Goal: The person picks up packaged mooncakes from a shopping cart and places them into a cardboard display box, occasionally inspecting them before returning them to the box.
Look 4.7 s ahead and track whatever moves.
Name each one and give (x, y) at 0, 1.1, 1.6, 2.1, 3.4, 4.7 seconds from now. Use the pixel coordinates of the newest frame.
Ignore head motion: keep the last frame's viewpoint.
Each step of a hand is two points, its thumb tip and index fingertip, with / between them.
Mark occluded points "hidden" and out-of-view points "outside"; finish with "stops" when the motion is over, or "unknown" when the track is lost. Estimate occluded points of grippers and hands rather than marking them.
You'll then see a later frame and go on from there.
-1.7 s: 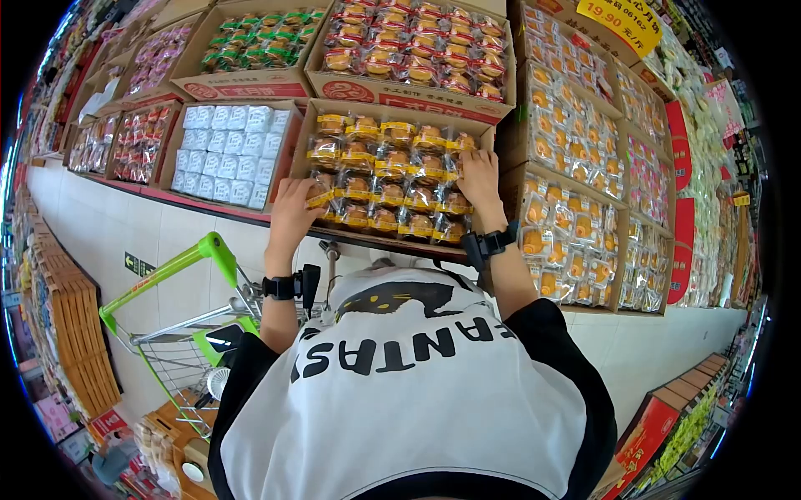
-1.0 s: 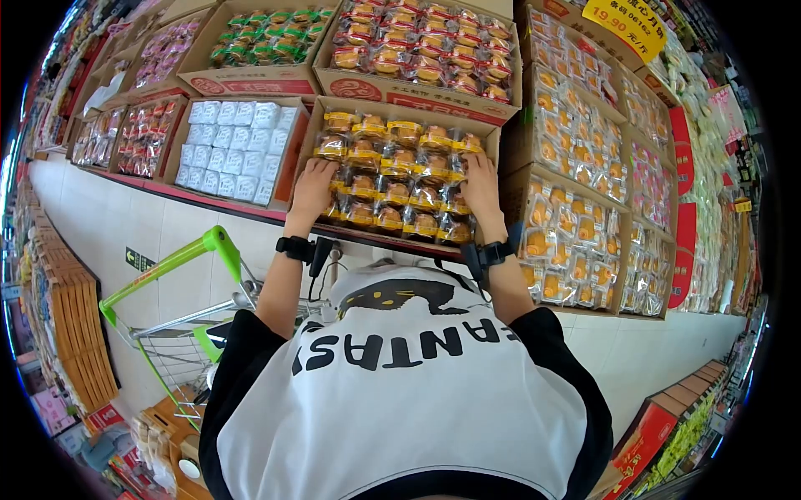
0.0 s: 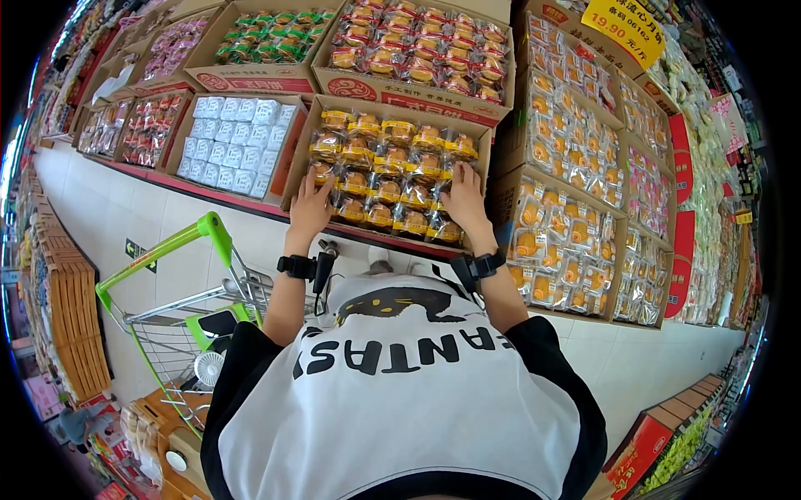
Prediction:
yellow-wrapped mooncake: hidden hidden hidden hidden (277, 373) (274, 443)
left hand: (325, 201)/(333, 172) (365, 336)/(354, 321) (339, 366)/(330, 353) (278, 438)/(277, 433) (291, 377)/(281, 371) (271, 422)/(263, 416)
right hand: (444, 190)/(458, 161) (403, 276)/(397, 270) (365, 335)/(357, 332) (290, 426)/(283, 425) (268, 365)/(262, 360) (261, 465)/(257, 466)

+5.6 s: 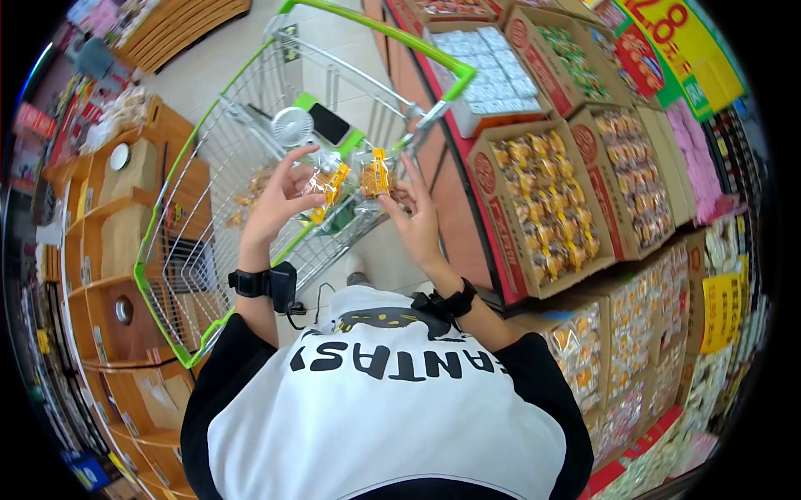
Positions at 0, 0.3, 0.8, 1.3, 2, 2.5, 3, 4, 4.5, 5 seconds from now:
yellow-wrapped mooncake: (324, 187) (406, 197) (479, 218) (532, 204) (541, 177) stops
yellow-wrapped mooncake: (376, 175) (470, 193) (527, 224) (557, 222) (558, 217) (553, 211) (548, 205) stops
left hand: (324, 198)/(318, 146) (410, 211)/(407, 154) (473, 222)/(490, 182) (529, 218)/(546, 181) (524, 182)/(556, 167) (525, 185)/(551, 182) (523, 180)/(547, 175) (520, 187)/(539, 181) (516, 168)/(519, 158) (513, 162)/(512, 153)
right hand: (382, 196)/(404, 153) (462, 210)/(491, 175) (522, 236)/(535, 211) (542, 229)/(561, 212) (549, 227)/(567, 218) (542, 217)/(561, 217) (537, 212)/(556, 203) (540, 211)/(549, 202) (593, 199)/(606, 188) (693, 344)/(722, 366)

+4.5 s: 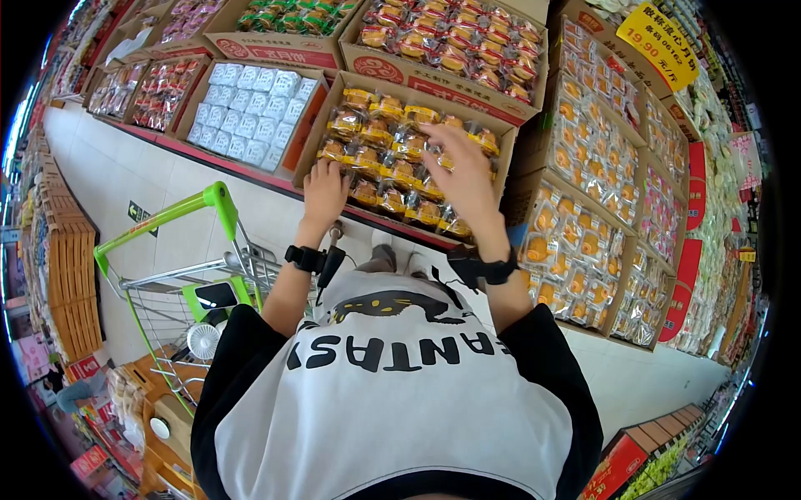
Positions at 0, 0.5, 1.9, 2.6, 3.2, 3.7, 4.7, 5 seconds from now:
left hand: (346, 175)/(338, 164) (341, 168)/(332, 162) (319, 303)/(315, 289) (223, 403)/(216, 399) (264, 410)/(259, 404) (273, 402)/(270, 399) (282, 380)/(273, 378) (283, 382)/(276, 379)
right hand: (426, 155)/(427, 128) (589, 466)/outside (432, 443)/(407, 488) (271, 460)/(252, 465) (279, 416)/(274, 413) (265, 381)/(254, 373) (281, 368)/(266, 363) (286, 367)/(278, 362)

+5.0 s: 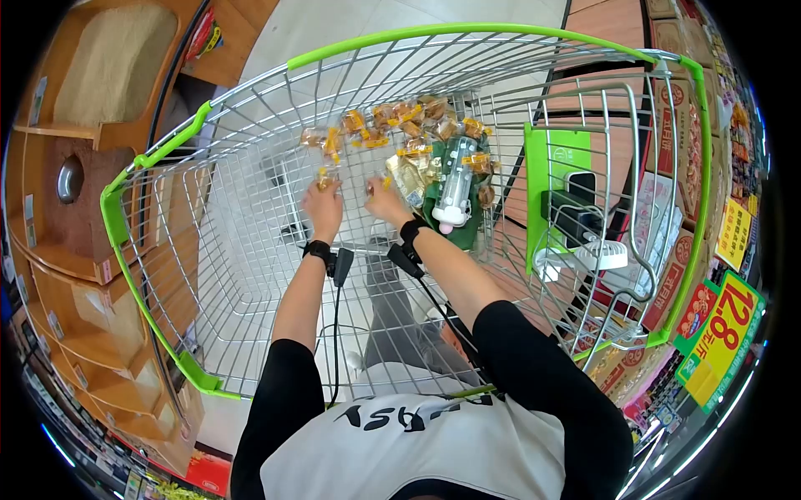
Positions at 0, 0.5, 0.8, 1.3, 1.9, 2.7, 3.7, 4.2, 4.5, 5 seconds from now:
yellow-wrapped mooncake: (324, 181) (365, 188) (410, 196) (527, 354) (607, 448) (611, 442) (592, 416) (585, 397) stops
yellow-wrapped mooncake: (376, 186) (372, 205) (447, 239) (576, 396) (614, 443) (605, 455) (585, 424) (570, 407) stops
left hand: (337, 196)/(338, 181) (357, 186)/(368, 186) (399, 183)/(412, 166) (517, 353)/(529, 296) (601, 445)/(628, 425) (607, 441)/(631, 423) (582, 411)/(594, 410) (576, 390)/(585, 393) stops
right hand: (365, 199)/(363, 178) (369, 213)/(367, 196) (437, 253)/(433, 227) (539, 396)/(596, 369) (596, 447)/(643, 411) (598, 456)/(613, 444) (578, 423)/(588, 424) (564, 408)/(574, 408) stops

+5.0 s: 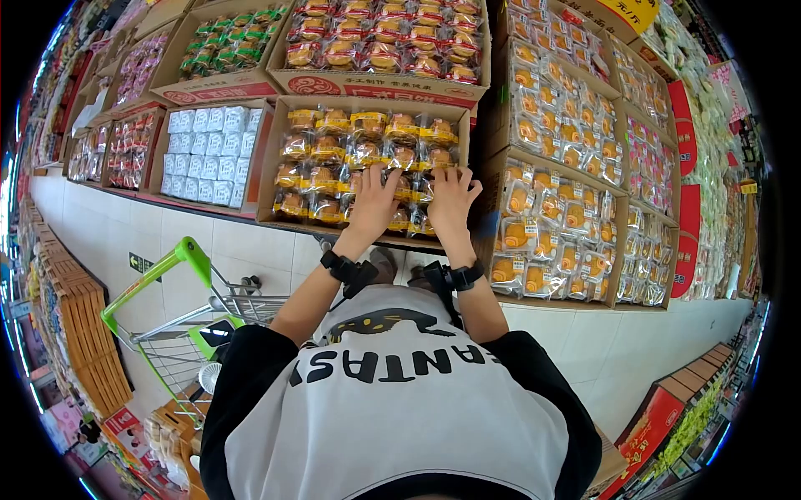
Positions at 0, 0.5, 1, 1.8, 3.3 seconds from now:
yellow-wrapped mooncake: (396, 186) (396, 190) (394, 195) (393, 220) hidden
yellow-wrapped mooncake: (431, 187) (432, 190) (430, 189) (433, 223) hidden
left hand: (393, 197)/(398, 169) (403, 215)/(410, 191) (399, 224)/(405, 206) (340, 307)/(341, 294) (254, 438)/(247, 434)
right hand: (441, 191)/(439, 174) (436, 203)/(436, 187) (427, 208)/(436, 182) (374, 267)/(366, 255) (264, 434)/(258, 428)

